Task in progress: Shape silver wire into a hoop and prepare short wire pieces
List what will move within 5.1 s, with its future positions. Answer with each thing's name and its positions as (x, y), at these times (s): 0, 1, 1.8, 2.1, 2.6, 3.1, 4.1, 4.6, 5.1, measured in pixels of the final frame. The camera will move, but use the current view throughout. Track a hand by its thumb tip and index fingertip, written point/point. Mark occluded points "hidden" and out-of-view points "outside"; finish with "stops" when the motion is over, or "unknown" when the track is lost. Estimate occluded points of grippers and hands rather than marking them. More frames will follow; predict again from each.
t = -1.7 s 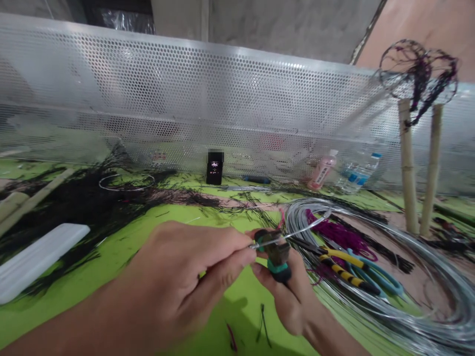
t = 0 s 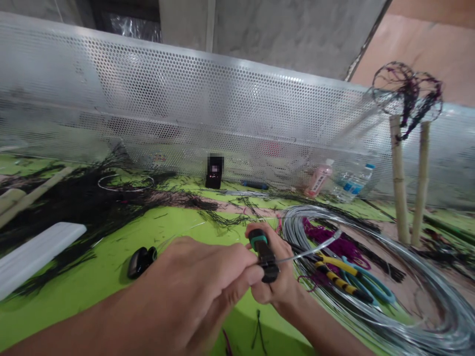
green-handled pliers: (263, 253) (273, 300) (311, 293) (389, 259) (324, 263) (360, 265) (312, 286) (367, 284) (351, 291)
silver wire hoop: (301, 256) (274, 235) (260, 215) (248, 221) (253, 234) (276, 240) (232, 247) (284, 232) (288, 231)
tangle of black threads: (223, 214) (223, 214) (229, 236) (232, 245) (213, 256) (213, 236) (184, 208) (172, 219) (176, 218)
left hand: (249, 261)/(246, 292) (248, 248)/(230, 278) (232, 220)/(236, 222) (245, 159)/(234, 164) (242, 176)/(256, 149) (191, 239)/(195, 231) (181, 196)/(178, 187) (177, 208)/(179, 201) (216, 210)/(216, 199)
right hand: (248, 263)/(247, 240) (256, 309)/(262, 316) (289, 291)/(290, 291) (363, 245)/(346, 248) (341, 255)/(318, 272) (365, 228)/(353, 247) (294, 272)/(290, 261) (343, 263)/(342, 263) (336, 267)/(332, 265)

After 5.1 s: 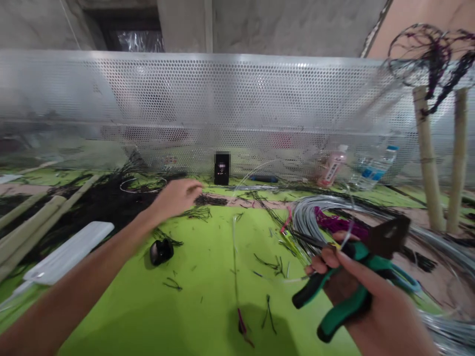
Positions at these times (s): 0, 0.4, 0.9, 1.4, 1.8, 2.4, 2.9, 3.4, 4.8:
green-handled pliers: (355, 274) (340, 294) (339, 268) (270, 265) (281, 259) (301, 250) (308, 249) (287, 261) (287, 268)
silver wire hoop: (291, 220) (274, 245) (253, 270) (227, 234) (228, 239) (225, 243) (210, 237) (202, 218) (213, 231)
left hand: (222, 204)/(222, 194) (273, 309)/(274, 290) (192, 330)/(170, 316) (230, 264)/(234, 262) (231, 277)/(235, 284) (214, 291)/(214, 304) (219, 279)/(216, 271) (209, 240)/(206, 231) (236, 308)/(242, 297)
right hand: (338, 251)/(337, 251) (320, 273)/(316, 255) (334, 236)/(319, 229) (258, 246)/(260, 245) (273, 242)/(274, 244) (286, 253)/(288, 240) (294, 244)/(299, 237) (278, 258)/(282, 238) (271, 244)/(262, 230)

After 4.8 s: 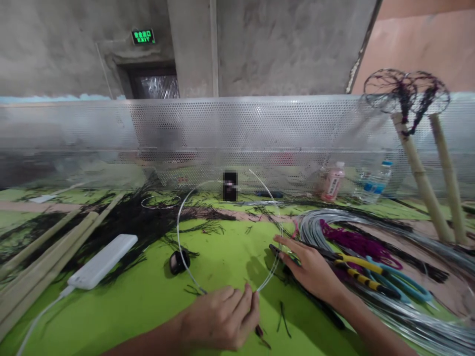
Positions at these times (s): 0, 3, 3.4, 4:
silver wire hoop: (230, 237) (230, 235) (233, 209) (237, 215)
left hand: (254, 306)/(258, 297) (219, 257)/(226, 262) (223, 212)/(227, 221) (221, 216)/(231, 224)
right hand: (282, 252)/(272, 239) (273, 166)/(275, 164) unknown

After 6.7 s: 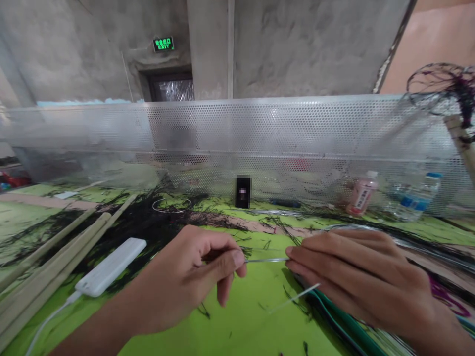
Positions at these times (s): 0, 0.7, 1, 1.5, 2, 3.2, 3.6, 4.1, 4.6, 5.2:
silver wire hoop: (267, 258) (270, 261) (269, 255) (267, 242) (260, 239) (245, 242) (271, 241) (273, 237) (272, 238) (274, 243)
left hand: (249, 257)/(238, 290) (255, 259)/(257, 263) (254, 257)/(257, 253) (244, 247)/(251, 246) (246, 239)/(251, 240) (207, 201)/(214, 199) (257, 245)/(262, 244) (251, 243)/(258, 240) (254, 241)/(259, 242) (256, 244)/(260, 246)
right hand: (304, 261)/(287, 268) (312, 271)/(274, 269) (293, 264)/(281, 257) (294, 248)/(286, 248) (278, 245)/(267, 246) (294, 246)/(279, 253) (297, 241)/(282, 247) (303, 241)/(286, 244) (306, 245)/(292, 251) (310, 244)/(294, 248)

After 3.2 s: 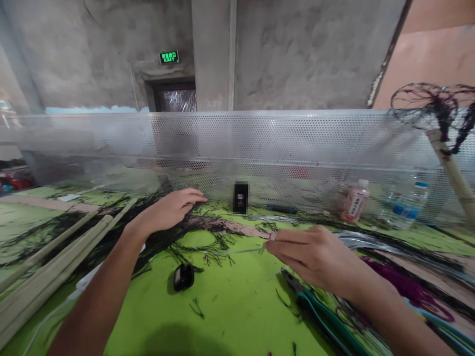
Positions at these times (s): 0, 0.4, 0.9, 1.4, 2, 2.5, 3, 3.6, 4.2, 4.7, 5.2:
silver wire hoop: (237, 242) (261, 242) (262, 238) (262, 239) (263, 242) (263, 256) (264, 261) (263, 263) (268, 270) stops
left hand: (205, 204)/(211, 203) (249, 245)/(254, 244) (243, 242)/(249, 240) (245, 240)/(250, 242) (247, 243)/(251, 245) (250, 253)/(243, 270) (252, 263)/(244, 281) (253, 269)/(245, 283) (247, 269)/(239, 287) (239, 266)/(238, 280) (239, 266)/(239, 278)
right hand: (281, 245)/(268, 252) (284, 242)/(271, 247) (289, 241)/(274, 244) (290, 244)/(280, 251) (293, 243)/(280, 247) unknown

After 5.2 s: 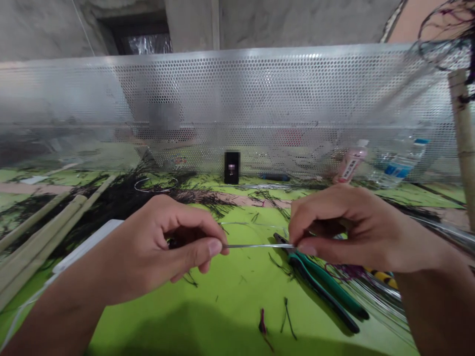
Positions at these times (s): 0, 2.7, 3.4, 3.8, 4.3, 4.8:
silver wire hoop: (258, 245) (268, 241) (255, 247) (260, 244) (258, 244) (251, 231)
left hand: (222, 247)/(222, 260) (256, 249)/(253, 260) (255, 254)/(253, 272) (257, 251)/(254, 270) (253, 243)/(247, 265) (246, 233)/(242, 256)
right hand: (295, 241)/(299, 253) (279, 293)/(248, 299) (245, 265)/(246, 260) (248, 242)/(253, 235) (241, 233)/(252, 226) (257, 226)/(256, 229)

